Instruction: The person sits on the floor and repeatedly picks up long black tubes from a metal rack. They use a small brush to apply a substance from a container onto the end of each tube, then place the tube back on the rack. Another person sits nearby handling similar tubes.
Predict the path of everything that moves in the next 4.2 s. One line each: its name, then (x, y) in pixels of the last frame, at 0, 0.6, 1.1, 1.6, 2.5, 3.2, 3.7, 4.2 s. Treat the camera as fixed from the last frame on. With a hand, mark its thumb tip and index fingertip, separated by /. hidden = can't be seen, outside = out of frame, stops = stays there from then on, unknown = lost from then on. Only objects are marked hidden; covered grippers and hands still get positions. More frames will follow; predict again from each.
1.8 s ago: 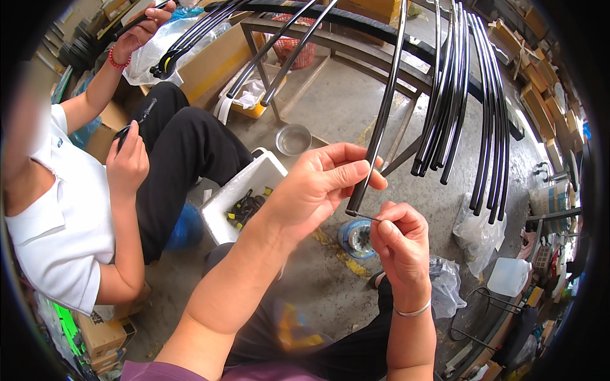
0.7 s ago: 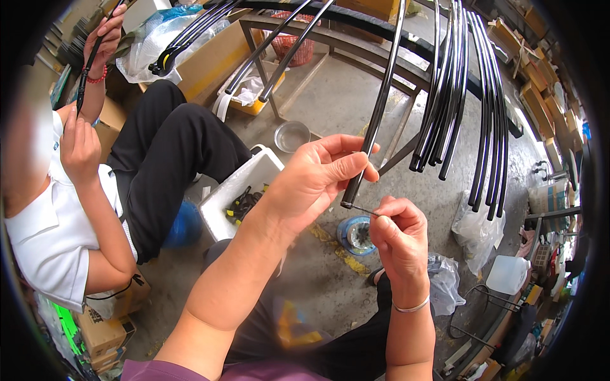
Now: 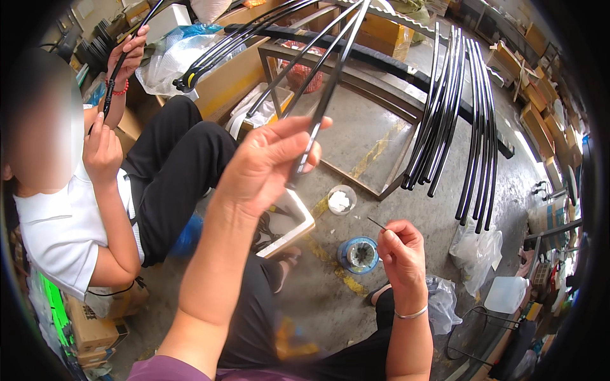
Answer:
small thin brush: (377, 224) (390, 221) (388, 229) (404, 233) (395, 233) (371, 257) (371, 262) (377, 260)
long black tube: (330, 88) (279, 42) (253, 84) stops
long black tube: (431, 95) (431, 95) (431, 95) (428, 108) (385, 116) (363, 187) stops
left hand: (303, 135)/(324, 121) (238, 92)/(241, 83) (283, 90)/(280, 76) (419, 142)/(415, 150) (362, 156)/(371, 172) (367, 173)/(378, 185) (367, 175)/(373, 192) (362, 173)/(371, 189)
right hand: (387, 232)/(387, 231) (398, 232)/(397, 232) (398, 238)/(396, 238) (414, 243)/(411, 243) (405, 241)/(403, 241) (377, 262)/(379, 261) stops

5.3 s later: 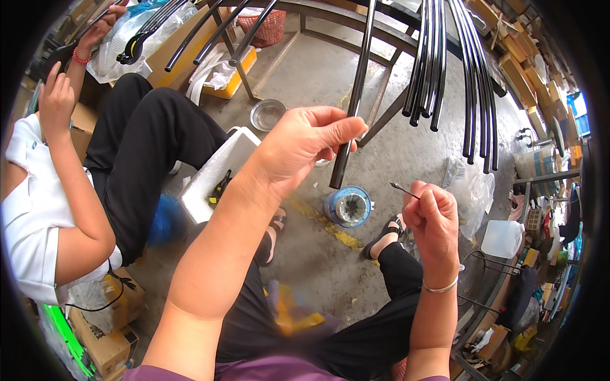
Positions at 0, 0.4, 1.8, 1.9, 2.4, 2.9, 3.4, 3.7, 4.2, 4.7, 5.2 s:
small thin brush: (406, 191) (379, 201) (368, 196) (364, 195) (365, 196) (364, 195) (364, 195) (373, 190) (391, 176) (400, 173) (425, 191)
long black tube: (358, 90) (374, 92) (373, 88) (369, 88) (372, 90) (371, 89) (372, 85) (375, 54) outside outside (292, 24)
left hand: (355, 124)/(360, 128) (365, 131)/(364, 124) (357, 119)/(359, 112) (355, 119)/(358, 111) (355, 122)/(358, 113) (354, 119)/(357, 111) (358, 119)/(363, 109) (355, 113)/(365, 100) (311, 59)/(326, 52) (274, 50)/(268, 30) (412, 67)/(403, 85)
right hand: (417, 191)/(408, 212) (399, 196)/(389, 219) (393, 191)/(384, 216) (394, 191)/(385, 216) (392, 191)/(383, 216) (393, 191)/(384, 214) (393, 191)/(383, 214) (396, 188)/(388, 208) (413, 176)/(404, 198) (419, 177)/(414, 197) (439, 191)/(433, 205)

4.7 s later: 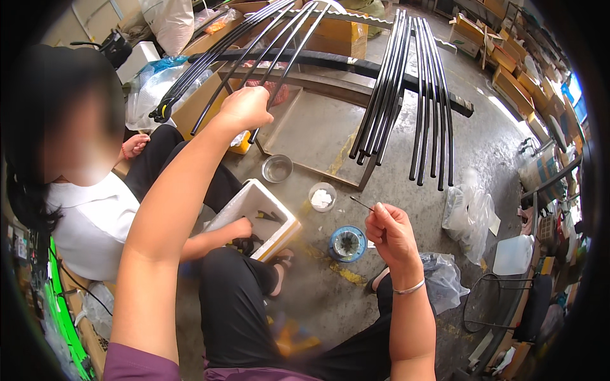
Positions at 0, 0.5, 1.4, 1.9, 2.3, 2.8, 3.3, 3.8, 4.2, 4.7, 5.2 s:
small thin brush: (362, 204) (380, 214) (365, 217) (329, 222) stops
long black tube: (286, 70) (268, 106) stops
long black tube: (376, 86) (375, 89) (327, 120) (321, 136) stops
left hand: (266, 120)/(261, 104) (365, 118)/(363, 133) (317, 152)/(335, 163) (316, 169)/(325, 165) (318, 172)/(325, 165) (319, 174)/(330, 169) (321, 171)/(332, 167) (323, 174)/(334, 167) (320, 171)/(334, 165) (318, 170)/(329, 163) (318, 169)/(329, 161)
right hand: (379, 205)/(377, 221) (392, 213)/(390, 225) (376, 217)/(373, 223) (344, 221)/(346, 229) (347, 223)/(347, 231) (348, 222)/(347, 229) (346, 222)/(346, 229) (348, 221)/(348, 227) stops

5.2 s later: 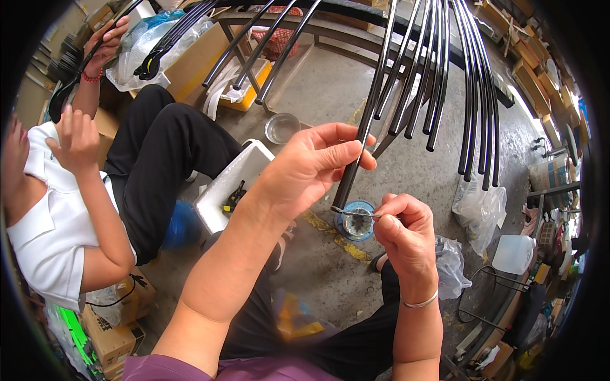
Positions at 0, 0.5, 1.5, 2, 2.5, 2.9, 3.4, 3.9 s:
small thin brush: (356, 213) (359, 205) (398, 193) (418, 198) (420, 204) (387, 209) (375, 206) (374, 207)
long black tube: (371, 103) (373, 75) (333, 18) (311, 51) stops
long black tube: (399, 59) (399, 59) (399, 59) (409, 38) (371, 63) (378, 91) (379, 97) (380, 101)
left hand: (355, 146)/(367, 135) (346, 138)/(362, 120) (296, 82)/(294, 52) (399, 71)/(390, 77) (364, 93)/(370, 106) (377, 136)/(384, 128) (368, 139)/(370, 129) (371, 139)/(377, 133)
right hand: (380, 220)/(379, 220) (380, 211)/(379, 213) (415, 204)/(410, 206) (432, 207)/(428, 209) (431, 212)/(428, 214) (404, 214)/(401, 216) (390, 210)/(388, 214) (391, 212)/(390, 215)

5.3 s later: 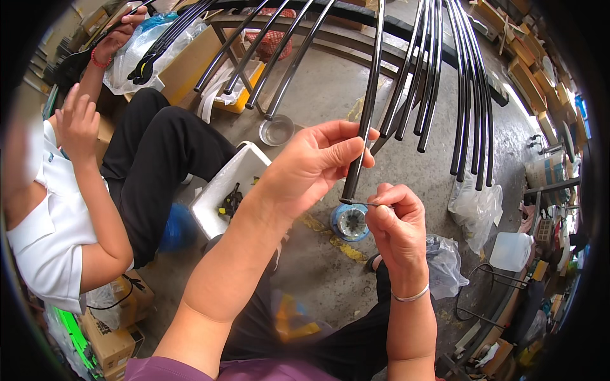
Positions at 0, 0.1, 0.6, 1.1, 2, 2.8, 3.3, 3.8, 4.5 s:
small thin brush: (360, 203) (357, 202) (357, 201) (378, 191) (382, 191) (381, 205) (380, 209) (363, 226) (367, 226)
long black tube: (370, 99) (366, 99) (365, 97) (332, 37) (287, 77) stops
long black tube: (406, 69) (406, 69) (406, 69) (406, 69) (406, 69) (413, 48) (347, 94) (338, 136) (338, 133)
left hand: (356, 141)/(370, 132) (354, 140)/(368, 131) (353, 137)/(370, 125) (304, 97)/(329, 86) (192, 72)/(193, 54) (398, 92)/(394, 100) (343, 108)/(356, 115) (351, 128)/(365, 135) (343, 123)/(361, 131)
right hand: (374, 210)/(377, 205) (372, 210)/(375, 204) (373, 210)/(377, 203) (392, 200)/(395, 199) (396, 201)/(397, 197) (398, 212)/(398, 216) (389, 216)/(389, 218) (366, 229)/(368, 229) (376, 226)/(373, 231)

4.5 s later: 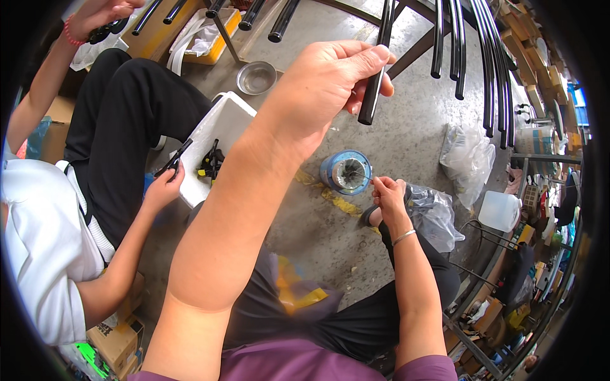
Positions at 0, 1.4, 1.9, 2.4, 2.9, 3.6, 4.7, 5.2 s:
small thin brush: (365, 178) (410, 156) (401, 152) (397, 151) (395, 149) (391, 147) (417, 127) (440, 141)
long black tube: (379, 61) (427, 46) (427, 41) (427, 40) (420, 34) (422, 32) outside outside
left hand: (382, 51)/(396, 66) (405, 71)/(403, 74) (403, 70)/(401, 70) (403, 68)/(401, 71) (401, 59)/(400, 65) (397, 58)/(398, 56) outside/(370, 0) (349, 6)/outside
right hand: (375, 177)/(372, 184) (434, 154)/(425, 167) (427, 151)/(419, 164) (427, 152)/(418, 163) (422, 149)/(414, 160) (420, 146)/(411, 157) (435, 137)/(428, 145) (458, 148)/(447, 156)

